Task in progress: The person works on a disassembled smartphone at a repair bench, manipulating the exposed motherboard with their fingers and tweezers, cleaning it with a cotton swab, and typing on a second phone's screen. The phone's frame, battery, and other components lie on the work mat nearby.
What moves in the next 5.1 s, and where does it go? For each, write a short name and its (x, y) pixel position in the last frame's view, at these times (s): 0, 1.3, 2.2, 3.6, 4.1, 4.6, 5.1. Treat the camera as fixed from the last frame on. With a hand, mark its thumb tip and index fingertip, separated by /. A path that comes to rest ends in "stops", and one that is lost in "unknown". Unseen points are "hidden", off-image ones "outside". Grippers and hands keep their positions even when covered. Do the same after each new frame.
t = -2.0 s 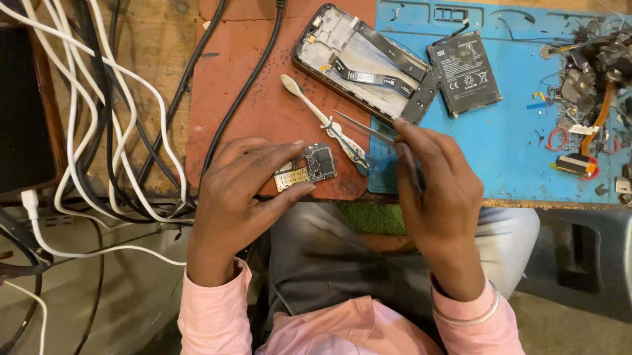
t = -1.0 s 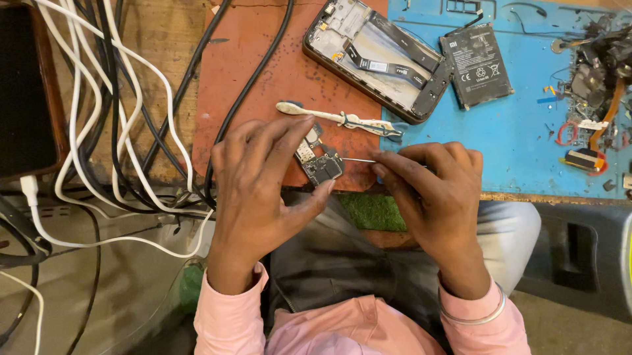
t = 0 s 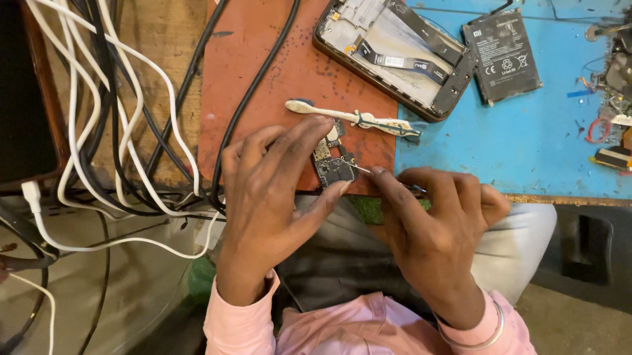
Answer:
thin metal scraping tool: (409, 186) (417, 175) (415, 170) (415, 180) (413, 183) (410, 183) (405, 183)
left hand: (341, 186)/(323, 119) (337, 182)/(316, 112) (340, 180)/(318, 113) (349, 181)/(323, 116) (357, 174)/(325, 118) (356, 176)/(320, 116) (354, 172)/(315, 113)
right hand: (379, 194)/(378, 170) (389, 184)/(386, 163) (376, 185)/(374, 163) (377, 194)/(368, 166) (373, 191)/(368, 163) (377, 195)/(370, 165) (372, 190)/(365, 158)

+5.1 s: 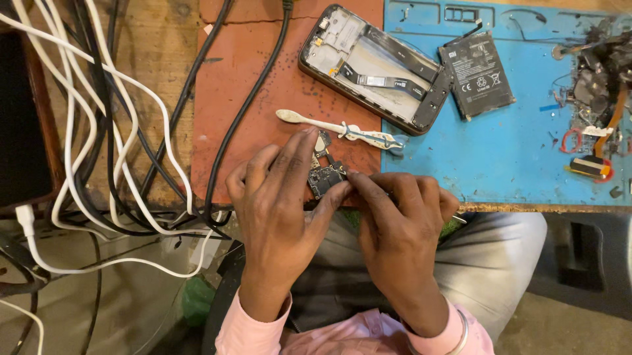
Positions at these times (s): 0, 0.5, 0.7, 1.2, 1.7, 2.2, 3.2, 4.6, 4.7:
thin metal scraping tool: (395, 195) (398, 196) (398, 194) (401, 200) (398, 199) (402, 195) (407, 193) (405, 211) (405, 210)
right hand: (363, 203)/(355, 172) (364, 204)/(355, 171) (366, 202)/(357, 171) (372, 208)/(362, 178) (367, 205)/(359, 170) (373, 203)/(361, 173) (377, 209)/(362, 180) (376, 219)/(361, 188) (377, 219)/(362, 191)

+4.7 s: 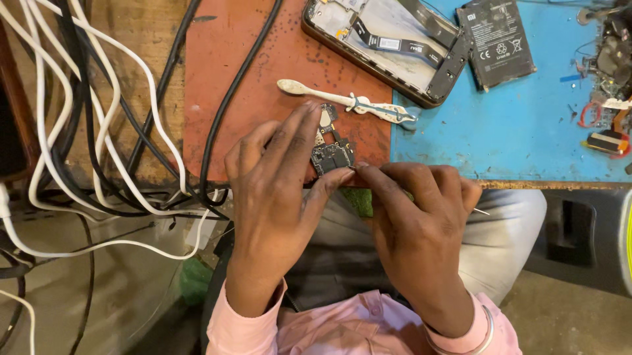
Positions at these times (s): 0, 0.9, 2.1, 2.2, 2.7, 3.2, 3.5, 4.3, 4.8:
thin metal scraping tool: (411, 189) (397, 189) (408, 174) (408, 179) (401, 195) (404, 185) (402, 192) (405, 186) (401, 190)
right hand: (381, 198)/(366, 169) (378, 204)/(364, 164) (386, 190)/(368, 156) (384, 194)/(367, 157) (374, 192)/(368, 158) (376, 185)/(370, 159) (373, 190)/(370, 162) (379, 188)/(371, 161) (374, 188)/(367, 159)

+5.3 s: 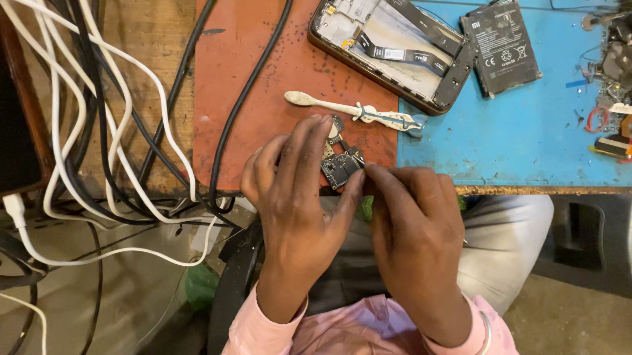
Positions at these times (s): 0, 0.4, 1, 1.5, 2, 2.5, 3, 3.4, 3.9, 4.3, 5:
thin metal scraping tool: (405, 195) (425, 152) (425, 146) (424, 164) (422, 151) (421, 156) (423, 157) (425, 157) (416, 152) (418, 152) (423, 151)
left hand: (359, 175)/(323, 121) (351, 176)/(328, 116) (357, 173)/(330, 119) (367, 163)/(330, 120) (369, 172)/(330, 120) (369, 174)/(332, 122) (369, 178)/(336, 123) (363, 181)/(329, 116) stops
right hand: (380, 197)/(374, 170) (402, 166)/(389, 148) (404, 169)/(383, 146) (398, 176)/(381, 147) (403, 169)/(386, 151) (404, 179)/(381, 149) (400, 170)/(392, 147) (394, 172)/(383, 151) (386, 174)/(375, 148) stops

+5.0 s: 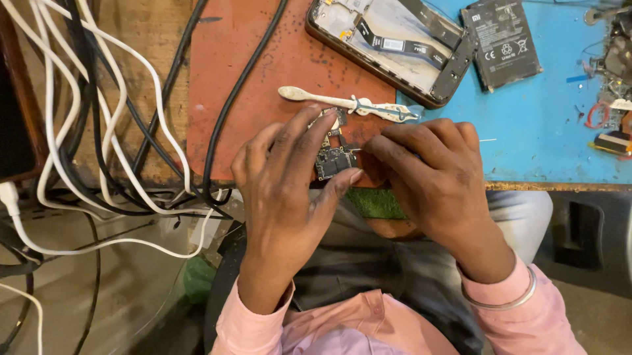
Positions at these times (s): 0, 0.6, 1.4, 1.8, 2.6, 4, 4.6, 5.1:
thin metal scraping tool: (421, 146) (417, 144) (415, 139) (418, 140) (425, 145) (413, 171) stops
left hand: (357, 173)/(328, 114) (356, 173)/(327, 113) (358, 173)/(329, 114) (358, 172)/(329, 114) (358, 172)/(327, 116) (343, 175)/(322, 115) stops
right hand: (387, 167)/(374, 143) (380, 173)/(369, 145) (383, 170)/(366, 142) (384, 167)/(369, 141) (381, 172)/(373, 145) (370, 195)/(367, 160) (375, 186)/(367, 155) (379, 185)/(367, 157)

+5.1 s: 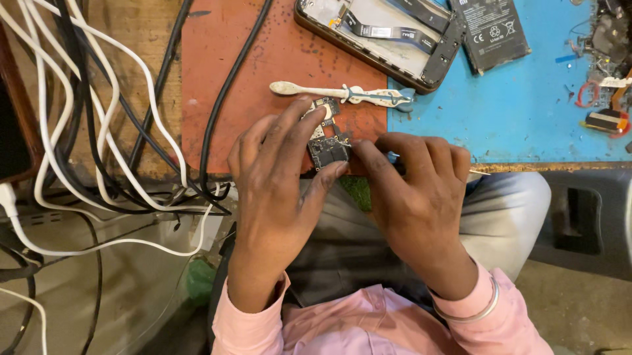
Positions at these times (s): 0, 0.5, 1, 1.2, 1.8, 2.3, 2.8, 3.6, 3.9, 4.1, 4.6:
phone motherboard: (325, 136) (325, 136) (326, 137) (326, 137) (326, 137) (325, 136) (327, 136) (331, 148) (333, 151) (333, 153) (324, 152)
thin metal scraping tool: (405, 159) (408, 164) (410, 173) (404, 165) (407, 174) (404, 161) (412, 181) (427, 163) (424, 160) (452, 160) (409, 165)
left hand: (341, 165)/(318, 108) (340, 167)/(317, 110) (342, 166)/(318, 111) (341, 166)/(319, 111) (341, 166)/(319, 111) (342, 167)/(319, 112) (344, 166)/(317, 111) (350, 176)/(329, 119) (340, 178)/(326, 115) (332, 178)/(327, 125) (349, 175)/(321, 122)
right hand: (376, 175)/(363, 147) (373, 176)/(361, 148) (377, 175)/(363, 148) (375, 177)/(362, 149) (375, 178)/(361, 151) (376, 176)/(360, 148) (384, 190)/(372, 162) (396, 167)/(391, 144) (411, 169)/(407, 140) (443, 159)/(446, 141) (410, 172)/(413, 150)

